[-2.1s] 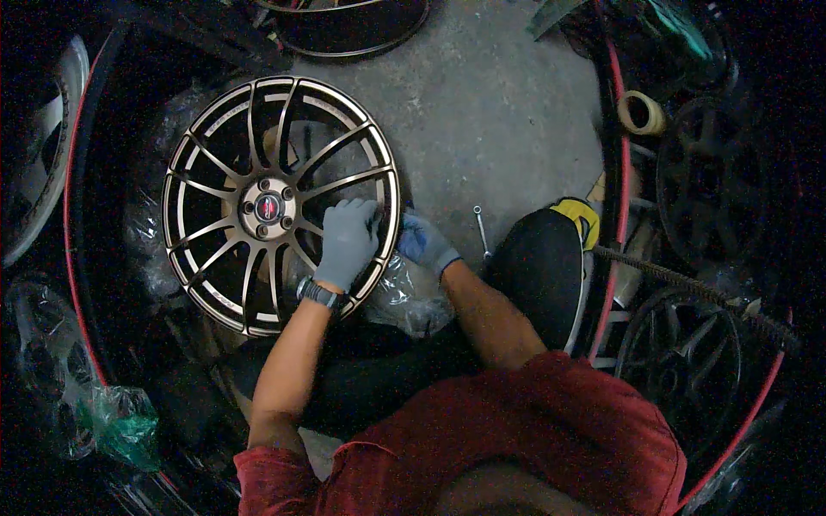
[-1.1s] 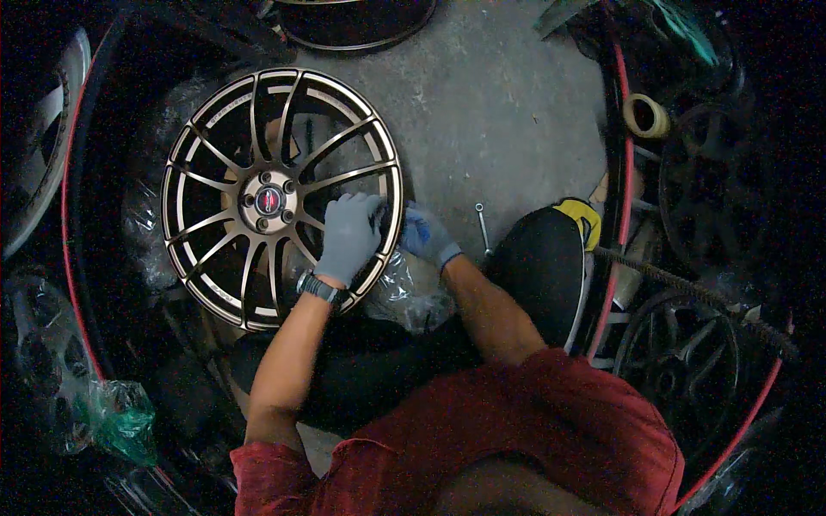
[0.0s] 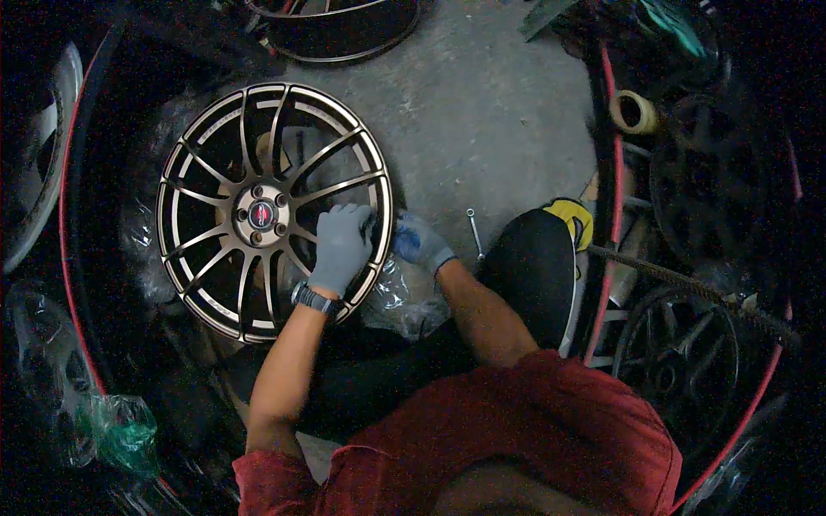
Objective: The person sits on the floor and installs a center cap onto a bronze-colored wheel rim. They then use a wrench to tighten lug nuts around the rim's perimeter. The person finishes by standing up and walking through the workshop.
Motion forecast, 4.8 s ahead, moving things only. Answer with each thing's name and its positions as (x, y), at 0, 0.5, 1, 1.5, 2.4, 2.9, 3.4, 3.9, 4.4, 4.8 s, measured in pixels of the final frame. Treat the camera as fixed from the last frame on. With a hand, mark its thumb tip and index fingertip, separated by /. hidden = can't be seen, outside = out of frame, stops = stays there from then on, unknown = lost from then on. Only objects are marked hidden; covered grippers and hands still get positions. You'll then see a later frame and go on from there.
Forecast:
right hand: (392, 219)/(381, 209) (391, 224)/(380, 210) (390, 225)/(380, 213) (392, 218)/(380, 208) (390, 227)/(381, 216) (392, 217)/(380, 212) (376, 226)/(367, 221) (380, 227)/(373, 219) (390, 210)/(372, 212) (392, 201)/(374, 205)

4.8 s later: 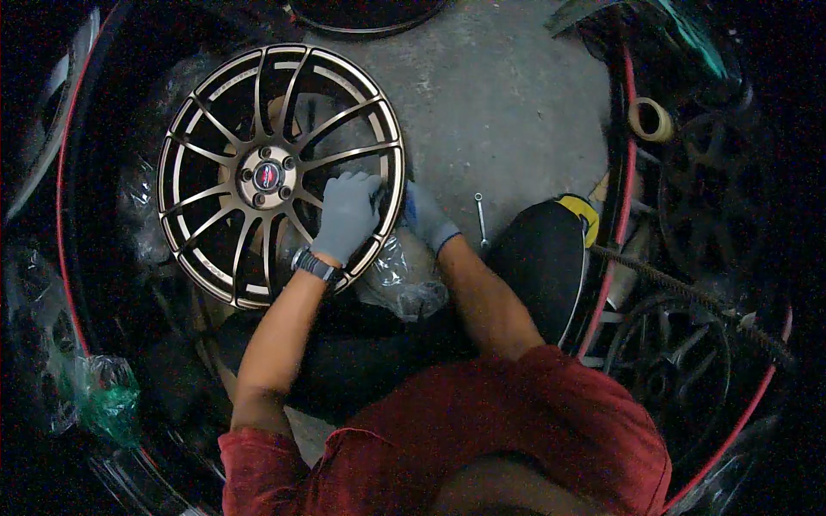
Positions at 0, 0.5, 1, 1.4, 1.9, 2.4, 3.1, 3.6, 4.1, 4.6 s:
right hand: (401, 176)/(382, 179) (399, 178)/(384, 186) (393, 184)/(378, 186) (399, 179)/(383, 181) (386, 204)/(381, 194) (391, 196)/(378, 194) (384, 206)/(378, 195) (380, 206)/(374, 195) (386, 206)/(381, 194) (442, 217)/(447, 208)

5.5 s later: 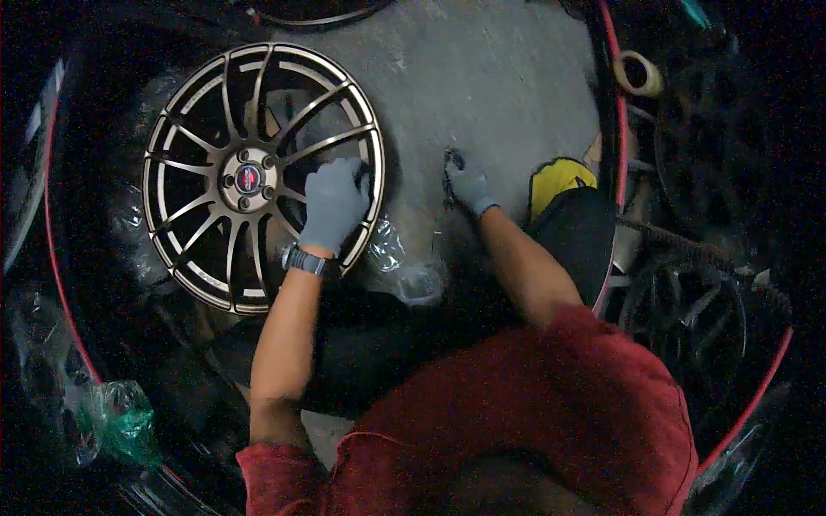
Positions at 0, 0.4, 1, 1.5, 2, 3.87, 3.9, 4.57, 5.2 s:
small silver combination wrench: (448, 179) (417, 155) (399, 202) (400, 211) (395, 188) (396, 199) (394, 203) (379, 218) (406, 181)
right hand: (447, 167)/(450, 159) (419, 139)/(405, 134) (383, 184)/(378, 173) (380, 184)/(373, 183) (394, 178)/(397, 169) (396, 173)/(393, 164) (395, 177)/(390, 168) (388, 185)/(380, 178) (396, 171)/(398, 162)

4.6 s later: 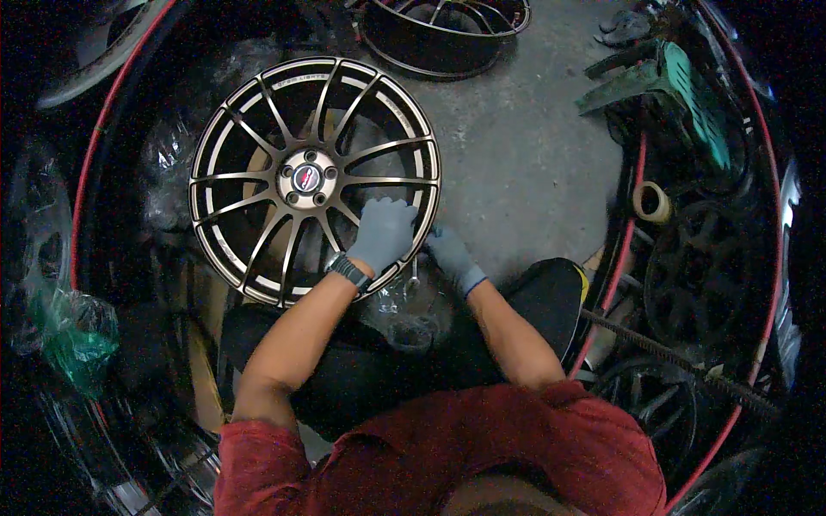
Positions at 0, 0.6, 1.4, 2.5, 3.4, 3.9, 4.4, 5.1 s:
small silver combination wrench: (417, 261) (450, 239) (449, 247) (454, 235) (426, 262) (449, 234) (419, 262) (450, 230)
right hand: (418, 236)/(411, 228) (428, 227)/(430, 220) (423, 226)/(420, 226) (428, 224)/(429, 219) (421, 235)/(416, 233) (428, 221)/(432, 215) (417, 237)/(412, 229) (428, 218)/(432, 213)

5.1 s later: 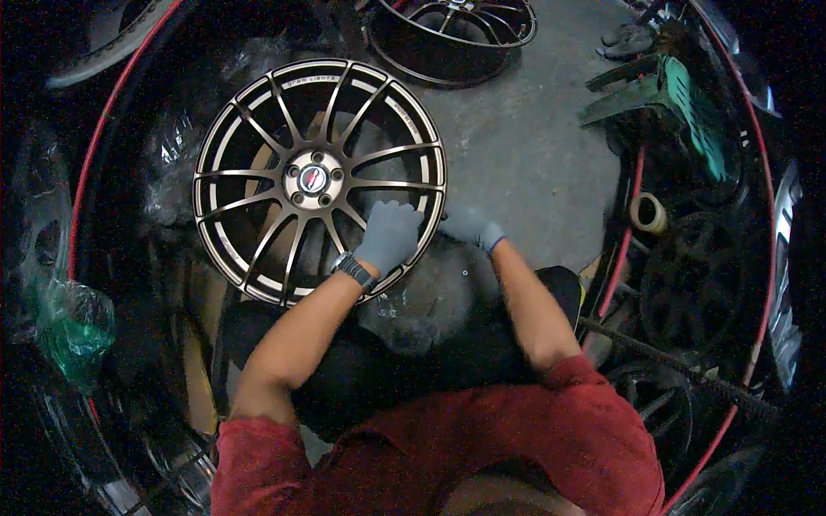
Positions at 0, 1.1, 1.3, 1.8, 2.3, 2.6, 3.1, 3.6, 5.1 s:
small silver combination wrench: (452, 236) (454, 234) (449, 252) (419, 266) (449, 245) (420, 270) (442, 263) (452, 256) (451, 254)
right hand: (431, 223)/(434, 219) (426, 225)/(423, 216) (427, 229)/(429, 222) (419, 239)/(411, 234) (428, 230)/(431, 226) (420, 243)/(414, 236) (426, 238)/(419, 232) (429, 233)/(429, 225) (428, 233)/(428, 223)

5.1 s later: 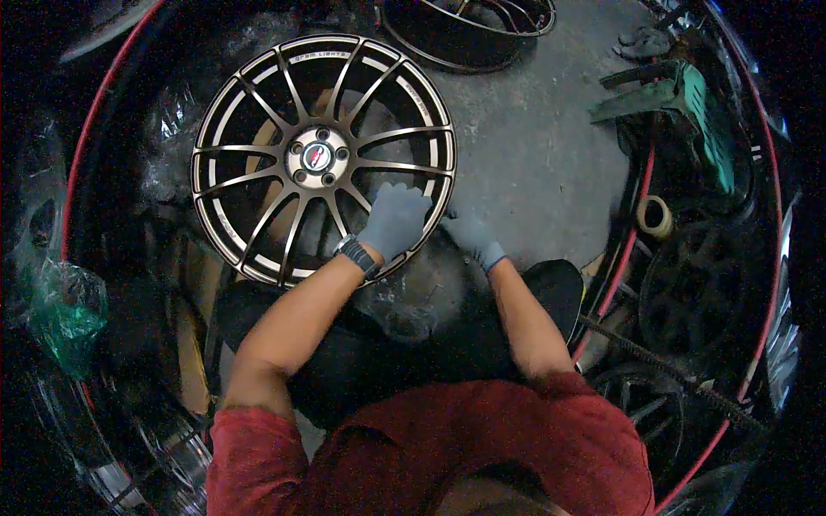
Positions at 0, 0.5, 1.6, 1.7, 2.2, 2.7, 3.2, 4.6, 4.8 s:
small silver combination wrench: (454, 241) (424, 256) (422, 254) (425, 255) (461, 223) (421, 255) (459, 222) (447, 245) (460, 228)
right hand: (432, 218)/(432, 208) (428, 224)/(420, 218) (426, 225)/(422, 223) (427, 226)/(421, 223) (437, 210)/(441, 203) (425, 224)/(421, 216) (435, 212)/(435, 212) (433, 223)/(430, 219) (437, 212)/(438, 207)

